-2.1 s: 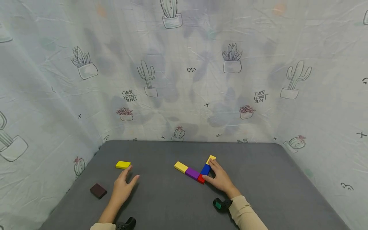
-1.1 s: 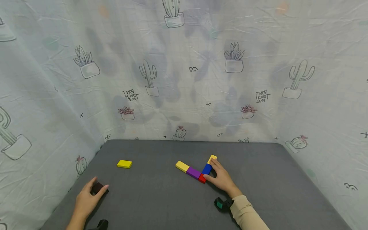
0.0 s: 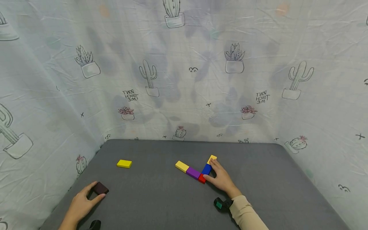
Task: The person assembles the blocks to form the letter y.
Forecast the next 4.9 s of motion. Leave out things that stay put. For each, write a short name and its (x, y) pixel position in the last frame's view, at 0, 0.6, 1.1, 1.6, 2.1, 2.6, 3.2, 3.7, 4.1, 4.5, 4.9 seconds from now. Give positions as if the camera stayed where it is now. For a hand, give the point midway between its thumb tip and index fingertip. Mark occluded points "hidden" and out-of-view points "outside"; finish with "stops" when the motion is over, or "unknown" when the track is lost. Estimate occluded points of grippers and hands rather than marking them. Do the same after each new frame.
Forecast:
dark brown block: (100, 189) (101, 189) (99, 188) (104, 184) (110, 183) (127, 183) (147, 185) (167, 186) (178, 187) (189, 189) (195, 192)
left hand: (97, 189) (97, 189) (95, 187) (100, 185) (108, 183) (125, 182) (146, 186) (166, 186) (178, 188) (189, 190) (196, 192)

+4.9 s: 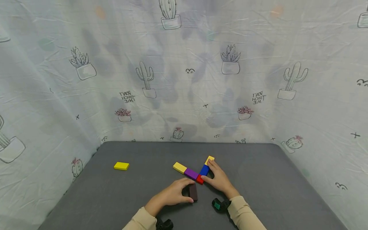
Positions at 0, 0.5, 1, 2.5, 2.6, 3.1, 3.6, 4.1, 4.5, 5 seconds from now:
left hand: (194, 193) (194, 192) (192, 190) (180, 181) (177, 180) (165, 175) (140, 167) (118, 165) (113, 165) (117, 166)
right hand: (203, 170) (203, 170) (203, 170) (198, 178) (198, 179) unknown

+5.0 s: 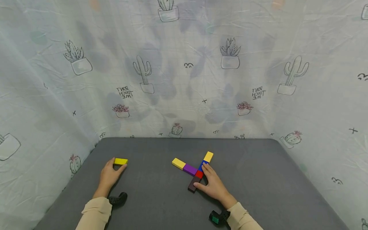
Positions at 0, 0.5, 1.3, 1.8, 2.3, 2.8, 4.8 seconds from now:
bright yellow block: (120, 162) (121, 162) (120, 163) (120, 163) (121, 163) (126, 164) (187, 200)
left hand: (116, 163) (116, 163) (115, 164) (116, 164) (116, 164) (122, 165) (186, 201)

